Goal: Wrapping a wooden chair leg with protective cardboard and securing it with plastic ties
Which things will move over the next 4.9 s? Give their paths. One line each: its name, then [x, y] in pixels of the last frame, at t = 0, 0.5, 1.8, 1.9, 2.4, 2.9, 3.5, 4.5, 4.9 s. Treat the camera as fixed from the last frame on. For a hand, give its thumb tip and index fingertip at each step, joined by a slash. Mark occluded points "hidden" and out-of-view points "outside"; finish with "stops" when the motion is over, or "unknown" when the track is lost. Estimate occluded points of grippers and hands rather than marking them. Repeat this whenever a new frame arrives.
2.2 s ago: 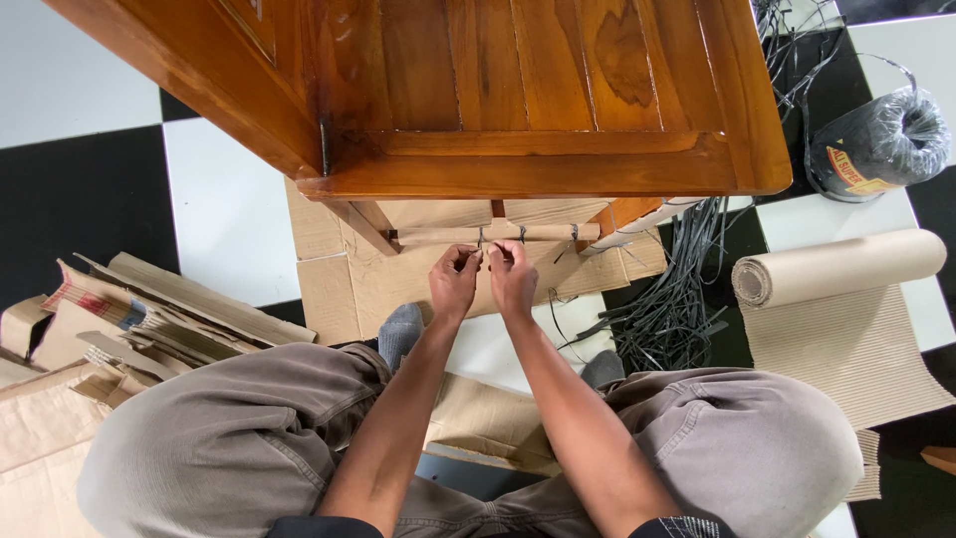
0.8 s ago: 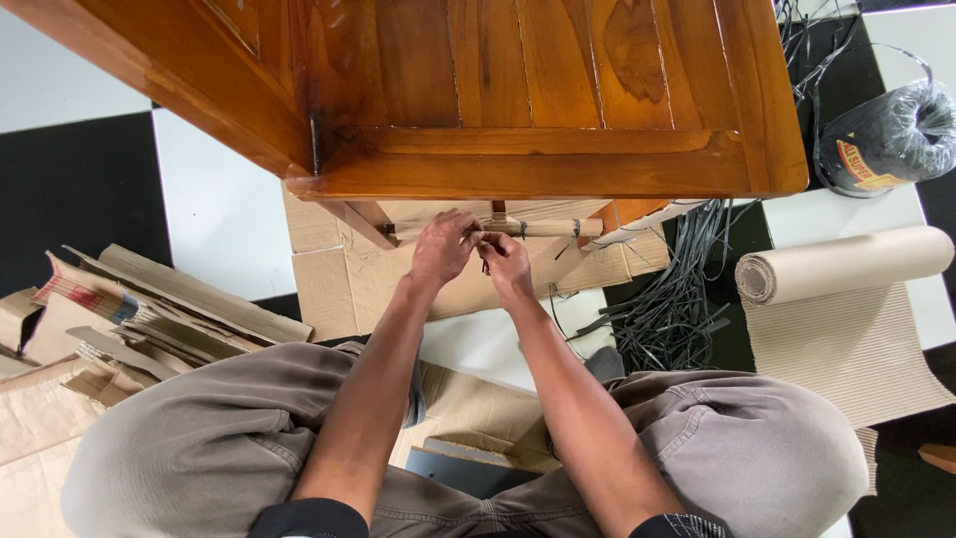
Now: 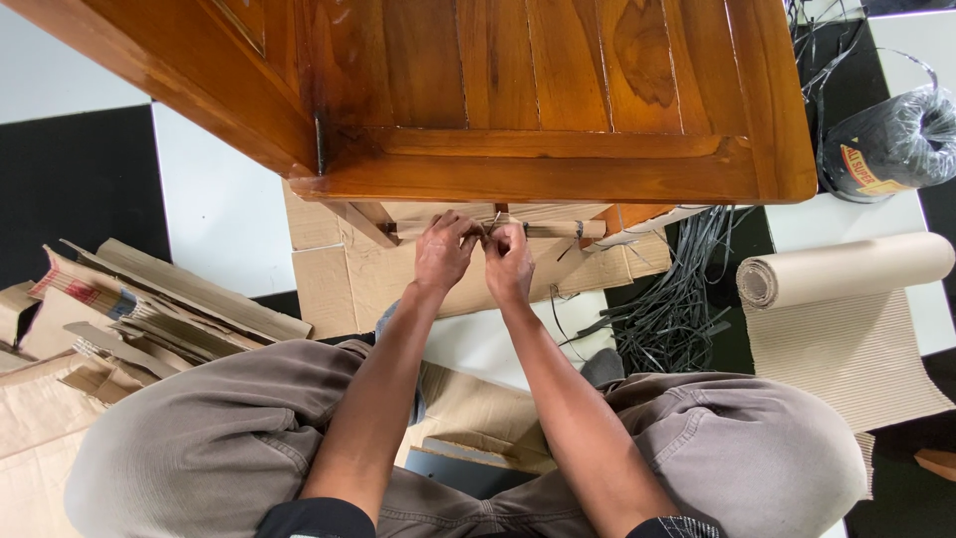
left hand: [476, 237]/[477, 236] [475, 236]/[477, 233] [477, 237]/[478, 233] [476, 236]/[478, 233] [476, 242]/[480, 232] [473, 224]/[470, 221] [472, 219]/[463, 222] [470, 214]/[463, 221] [471, 222]/[466, 222]

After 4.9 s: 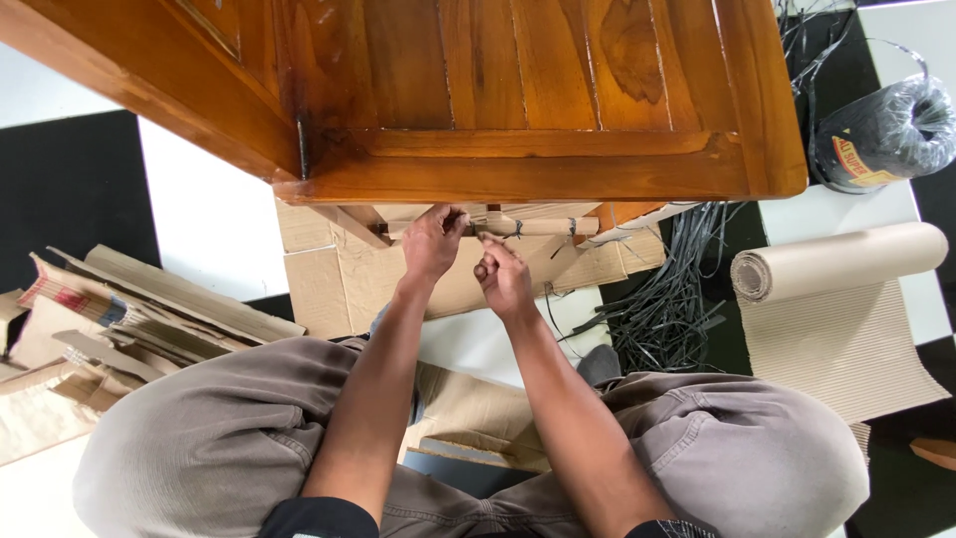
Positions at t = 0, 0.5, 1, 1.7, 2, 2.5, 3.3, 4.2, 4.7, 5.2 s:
right hand: [484, 242]/[485, 238] [476, 234]/[475, 230] [478, 235]/[480, 232] [477, 233]/[485, 220] [477, 233]/[477, 223] [472, 231]/[470, 218] [480, 229]/[478, 223] [479, 228]/[476, 225] stops

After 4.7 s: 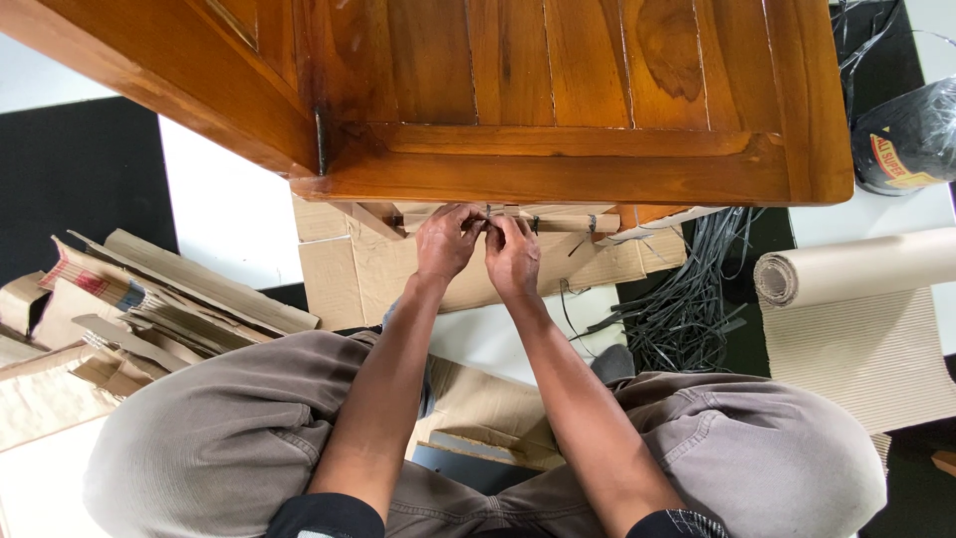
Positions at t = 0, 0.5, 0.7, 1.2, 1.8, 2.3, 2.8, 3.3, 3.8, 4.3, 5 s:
black plastic tie strip: [566, 312] [566, 312] [566, 312] [566, 312] [566, 312] [566, 312] [566, 312] [566, 312] [559, 309] [535, 308] [504, 303]
left hand: [482, 224]/[482, 220] [480, 224]/[478, 219] [483, 225]/[483, 221] [483, 226]/[482, 223] [477, 223]/[478, 220] [479, 218]/[475, 218] [485, 221]/[479, 216] [491, 259]/[484, 222] [496, 321]/[497, 312] [504, 311]/[499, 313] [490, 284]/[486, 287]
right hand: [488, 226]/[487, 223] [489, 228]/[487, 224] [490, 228]/[489, 224] [487, 228]/[489, 225] [490, 236]/[493, 235] [490, 243]/[492, 247] [485, 273]/[487, 274] [528, 299]/[528, 299] [548, 326]/[549, 322] [535, 317]/[529, 316] [512, 318]/[514, 310]

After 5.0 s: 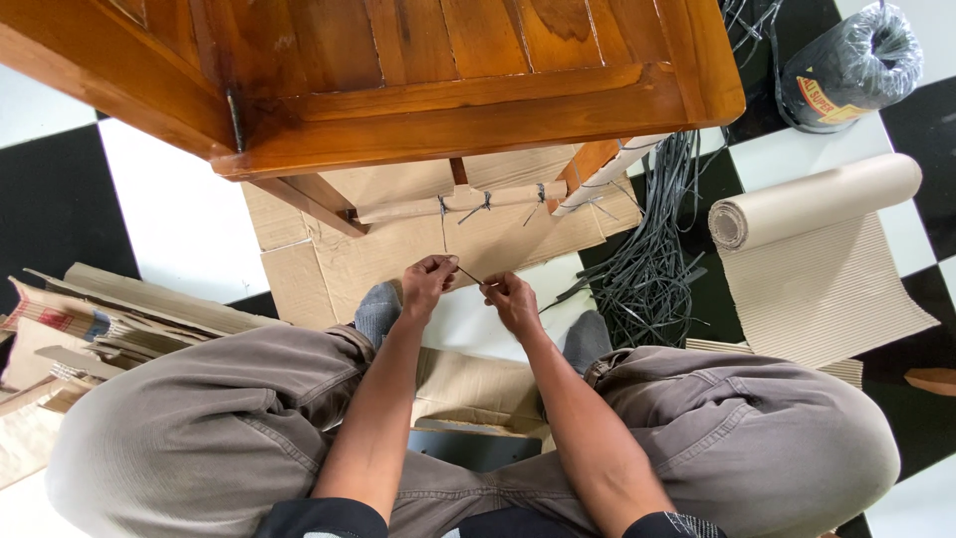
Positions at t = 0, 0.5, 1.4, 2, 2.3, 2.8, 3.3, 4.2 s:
black plastic tie strip: [469, 275] [445, 268] [413, 267] [393, 271] [395, 274] [394, 233] [392, 224] [384, 193]
left hand: [457, 261]/[454, 266] [442, 262]/[438, 266] [390, 207]/[391, 203] [393, 210]/[392, 211] [395, 204]/[392, 208] [396, 200]/[391, 210] [393, 206]/[388, 205] [386, 205]/[387, 202]
right hand: [482, 291]/[484, 284] [453, 271]/[457, 274] [407, 221]/[413, 229] [391, 237]/[394, 229] [394, 237]/[398, 221] [394, 240]/[397, 220] [397, 238]/[395, 244] [397, 185]/[405, 194]

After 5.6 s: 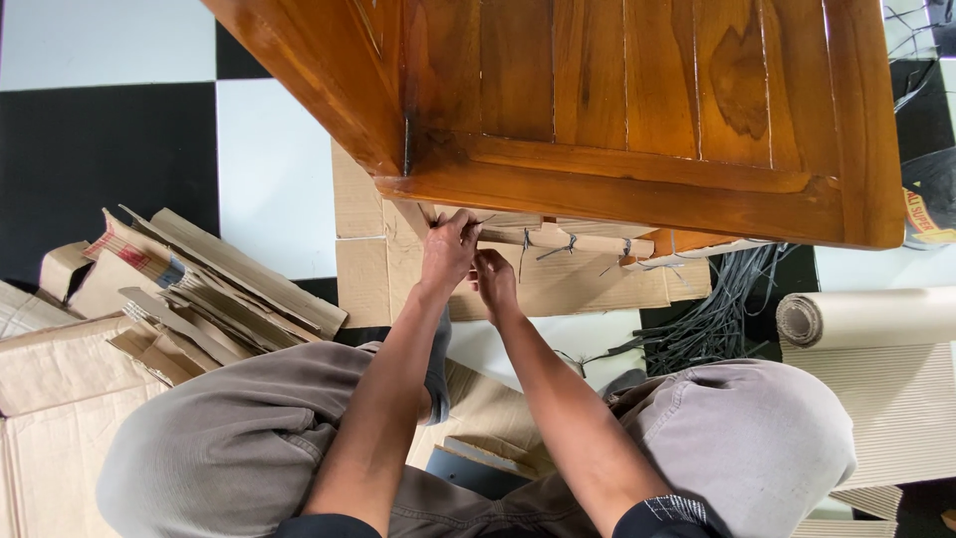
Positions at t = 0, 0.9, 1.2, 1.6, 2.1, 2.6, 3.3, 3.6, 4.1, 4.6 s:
left hand: [478, 229]/[478, 229] [473, 249]/[471, 253] [475, 254]/[474, 248] [469, 266]/[464, 252] [472, 236]/[468, 238] [470, 237]/[478, 225] [469, 236]/[472, 233] [469, 235]/[470, 232] [470, 241]/[474, 231] [471, 231]/[470, 232]
right hand: [475, 252]/[467, 259] [469, 275]/[465, 272] [480, 241]/[483, 242] [473, 236]/[479, 232] [476, 239]/[476, 232] [479, 237]/[482, 237] stops

